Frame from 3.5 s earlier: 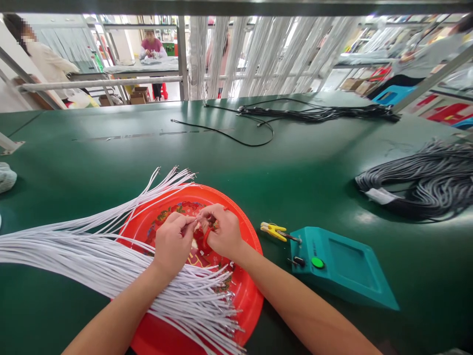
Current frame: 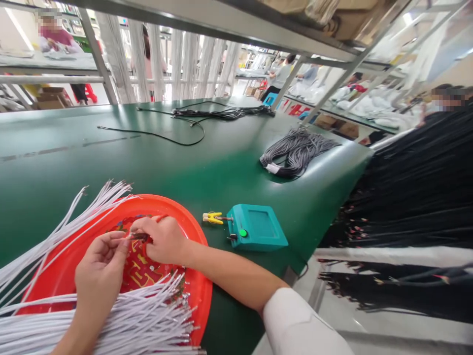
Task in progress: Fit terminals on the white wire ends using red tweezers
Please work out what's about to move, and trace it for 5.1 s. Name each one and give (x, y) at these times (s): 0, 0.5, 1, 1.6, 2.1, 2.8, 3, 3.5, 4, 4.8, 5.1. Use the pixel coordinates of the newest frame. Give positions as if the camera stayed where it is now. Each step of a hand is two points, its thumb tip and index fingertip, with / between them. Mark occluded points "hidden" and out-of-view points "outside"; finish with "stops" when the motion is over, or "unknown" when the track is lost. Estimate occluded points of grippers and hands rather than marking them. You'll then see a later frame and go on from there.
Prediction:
red tweezers: (148, 230) (158, 230) (160, 223) (153, 234) (159, 225) (149, 242) (149, 242) (147, 251) (152, 237) (156, 235) (158, 229)
left hand: (131, 240)/(122, 237) (135, 238)/(127, 237) (128, 238)/(122, 235) (128, 240)/(124, 237) (128, 239)/(123, 238) (129, 239)/(133, 236) (129, 240)/(134, 240) (121, 240)/(125, 242) (128, 241)/(132, 244) stops
right hand: (141, 238)/(131, 230) (134, 230)/(141, 219) (140, 217)/(144, 210) (133, 233)/(140, 221) (139, 225)/(145, 214) (145, 237)/(135, 229) (145, 238)/(134, 231) (140, 254)/(121, 252) (138, 233)/(139, 226) (132, 244)/(137, 228) (136, 229)/(143, 219)

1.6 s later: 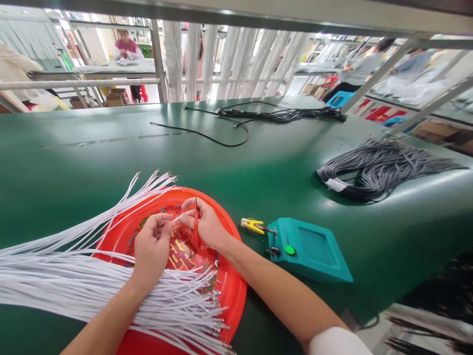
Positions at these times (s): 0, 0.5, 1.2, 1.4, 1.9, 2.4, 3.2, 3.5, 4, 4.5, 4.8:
red tweezers: (196, 223) (202, 216) (191, 230) (191, 230) (189, 237) (194, 226) (198, 225) (201, 220) (196, 224) (198, 221) (197, 227)
left hand: (174, 223)/(170, 220) (174, 222)/(169, 220) (175, 222)/(176, 221) (174, 223)/(177, 224) (169, 221)/(170, 224) (173, 223)/(176, 228) (173, 225)/(175, 228) (174, 223)/(174, 225) (173, 222)/(173, 224) (178, 225)/(180, 226) (179, 225)/(180, 230)
right hand: (179, 218)/(185, 209) (184, 212)/(190, 204) (187, 225)/(180, 215) (187, 225)/(180, 217) (182, 238)/(167, 232) (182, 219)/(183, 213) (178, 227)/(181, 215) (182, 215)/(187, 208) (184, 216)/(186, 207) (183, 214)/(189, 208) (183, 218)/(187, 216)

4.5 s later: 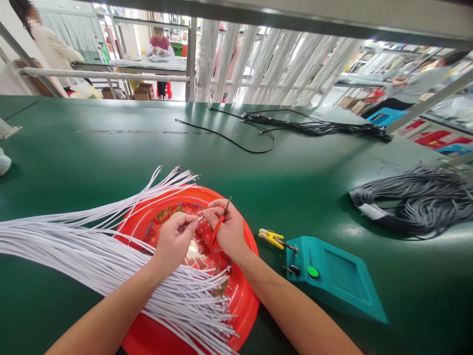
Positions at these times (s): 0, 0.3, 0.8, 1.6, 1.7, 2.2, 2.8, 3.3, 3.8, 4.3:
red tweezers: (220, 221) (218, 226) (215, 229) (205, 234) (205, 235) (208, 235) (224, 216) (219, 221) (218, 222) (225, 218)
left hand: (198, 222)/(200, 223) (199, 221)/(199, 226) (198, 218)/(195, 220) (197, 220)/(197, 223) (196, 221)/(197, 224) (196, 221)/(198, 229) (198, 219)/(198, 220) (200, 218)/(197, 223) (203, 220)/(199, 233) (200, 220)/(196, 220)
right hand: (205, 211)/(211, 207) (205, 215)/(208, 214) (201, 219)/(205, 214) (196, 231)/(200, 230) (196, 231)/(200, 231) (200, 235)/(201, 234) (207, 210)/(211, 204) (205, 212)/(209, 209) (204, 214)/(207, 208) (207, 210)/(212, 204)

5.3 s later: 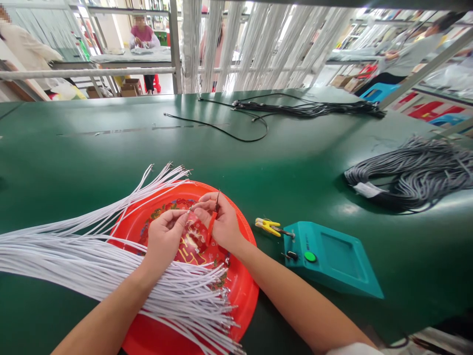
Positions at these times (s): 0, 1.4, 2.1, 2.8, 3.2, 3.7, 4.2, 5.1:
red tweezers: (214, 216) (205, 224) (213, 215) (214, 218) (216, 212) (212, 218) (209, 220) (206, 222)

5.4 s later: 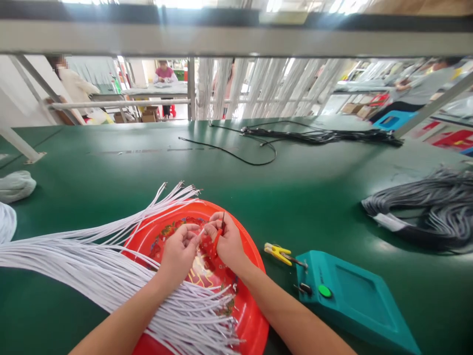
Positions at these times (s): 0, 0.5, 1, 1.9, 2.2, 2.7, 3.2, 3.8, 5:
red tweezers: (220, 234) (225, 228) (230, 226) (231, 226) (231, 226) (231, 225) (230, 226) (232, 225) (233, 220)
white wire: (201, 233) (200, 221) (199, 239) (203, 249) (205, 260) (208, 265) (202, 228) (203, 235) (211, 238)
white wire: hidden hidden hidden (174, 229) (187, 243) (183, 230) (151, 186) (172, 188) hidden
white wire: hidden hidden hidden hidden hidden hidden hidden (185, 218) (217, 235)
left hand: (201, 235)/(200, 232) (190, 224)/(191, 235) (179, 205)/(182, 207) (152, 255)/(154, 254) (153, 257)/(152, 261) (151, 254)/(146, 262) (138, 226)/(136, 234) (150, 227)/(149, 233) (199, 231)/(200, 237)
right hand: (207, 224)/(211, 222) (216, 216)/(221, 214) (220, 212)/(225, 211) (220, 213)/(226, 212) (219, 213)/(224, 212) (219, 213)/(224, 212) (219, 213)/(224, 213) (220, 212)/(226, 211) (223, 210)/(227, 211)

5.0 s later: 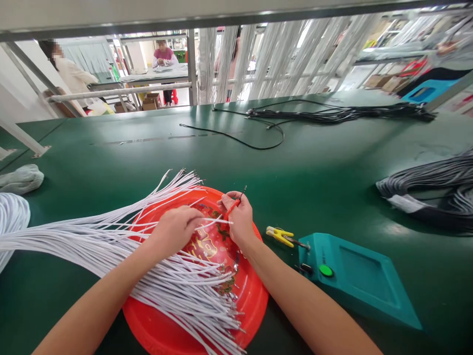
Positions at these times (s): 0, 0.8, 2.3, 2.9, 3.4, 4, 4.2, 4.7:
red tweezers: (234, 205) (233, 211) (222, 216) (221, 219) (224, 211) (222, 212) (218, 216) (234, 217)
white wire: (211, 223) (203, 207) (204, 209) (204, 209) (205, 207) (205, 214) (202, 209) (206, 207)
white wire: (217, 220) (205, 233) (203, 239) (202, 238) (204, 237) (207, 237) (207, 237) (212, 232)
left hand: (199, 216)/(201, 222) (195, 216)/(197, 220) (200, 212)/(202, 216) (200, 212)/(202, 215) (200, 211)/(200, 213) (200, 218)/(205, 218) (198, 222)/(206, 223) (209, 224)/(214, 230)
right hand: (223, 195)/(228, 197) (220, 198)/(225, 197) (209, 207)/(212, 206) (213, 211)/(212, 210) (214, 202)/(218, 200) (216, 217)/(204, 214) (217, 220)/(204, 218) (217, 218)/(218, 214)

